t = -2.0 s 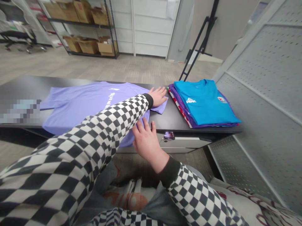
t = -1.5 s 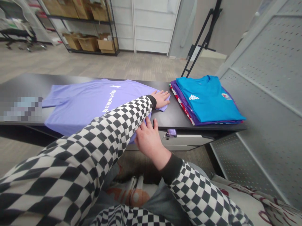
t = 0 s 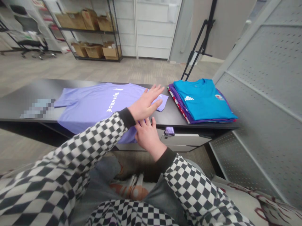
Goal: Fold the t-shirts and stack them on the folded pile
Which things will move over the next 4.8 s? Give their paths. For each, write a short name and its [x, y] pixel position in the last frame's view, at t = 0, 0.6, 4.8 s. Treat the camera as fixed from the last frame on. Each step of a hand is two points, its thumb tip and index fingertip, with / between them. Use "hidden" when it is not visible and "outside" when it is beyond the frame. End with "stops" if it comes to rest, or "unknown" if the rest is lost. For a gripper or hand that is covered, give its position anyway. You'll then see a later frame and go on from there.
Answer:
left hand: [161, 100]/[165, 89] [70, 123]/[73, 118] [110, 93]/[104, 89]
right hand: [137, 132]/[133, 120] [126, 142]/[121, 130] [117, 199]/[116, 190]

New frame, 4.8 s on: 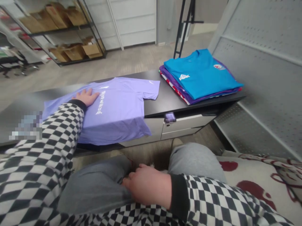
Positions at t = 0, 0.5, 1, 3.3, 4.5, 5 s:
left hand: [99, 93]/[92, 90] [100, 90]/[92, 88] [141, 91]/[138, 82] [76, 97]/[60, 95] [94, 91]/[91, 89] [95, 86]/[87, 80]

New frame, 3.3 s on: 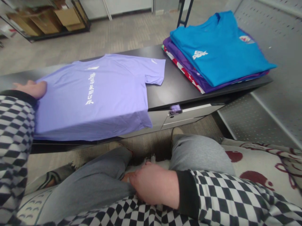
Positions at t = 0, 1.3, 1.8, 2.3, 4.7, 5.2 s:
lavender t-shirt: [93, 97] [93, 97] [93, 97] [93, 97] [97, 100] [101, 101]
left hand: [54, 84]/[31, 81] [78, 76]/[73, 72] [75, 69]/[62, 59] [124, 143]/[129, 142] [140, 130]/[143, 130] [133, 134]/[137, 133]

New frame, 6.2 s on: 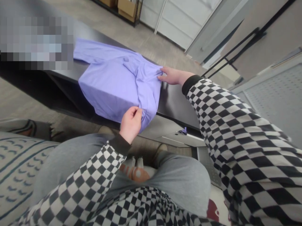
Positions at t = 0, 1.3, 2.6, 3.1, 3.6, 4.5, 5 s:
lavender t-shirt: [120, 85] [146, 95] [162, 106] [166, 105] [166, 105] [154, 102] [156, 103]
right hand: [158, 78]/[158, 70] [175, 108]/[176, 95] [156, 142]/[152, 142] [155, 141]/[151, 142] unknown

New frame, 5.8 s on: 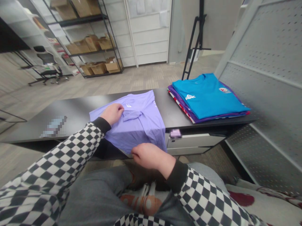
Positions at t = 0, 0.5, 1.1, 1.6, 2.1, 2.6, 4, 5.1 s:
lavender t-shirt: [134, 122] [134, 121] [131, 122] [131, 123] [131, 122] [133, 122] [140, 121] [145, 117]
left hand: [123, 110]/[123, 112] [128, 113]/[129, 112] [152, 135]/[148, 142] [155, 142]/[150, 143] [150, 143]/[148, 146] [94, 115]/[93, 120] unknown
right hand: [134, 155]/[135, 158] [136, 148]/[136, 151] [159, 122]/[155, 121] [159, 122]/[155, 122] [159, 122]/[155, 122] [161, 118]/[157, 115] [145, 122]/[144, 118] [122, 131]/[126, 133]

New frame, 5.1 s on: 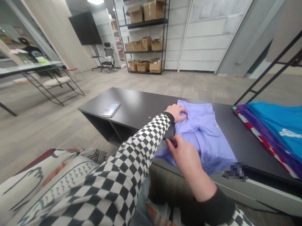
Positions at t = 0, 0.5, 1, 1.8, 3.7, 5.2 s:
lavender t-shirt: [198, 135] [195, 135] [196, 139] [194, 137] [189, 150] [198, 124]
left hand: [185, 117]/[186, 114] [186, 118]/[186, 115] [185, 119]/[185, 114] [190, 123]/[190, 116] [181, 192]/[179, 185] [183, 113]/[184, 109]
right hand: [170, 141]/[173, 144] [180, 147]/[181, 148] [189, 153]/[185, 161] [193, 158]/[191, 163] [192, 195]/[192, 194] [232, 109]/[231, 108]

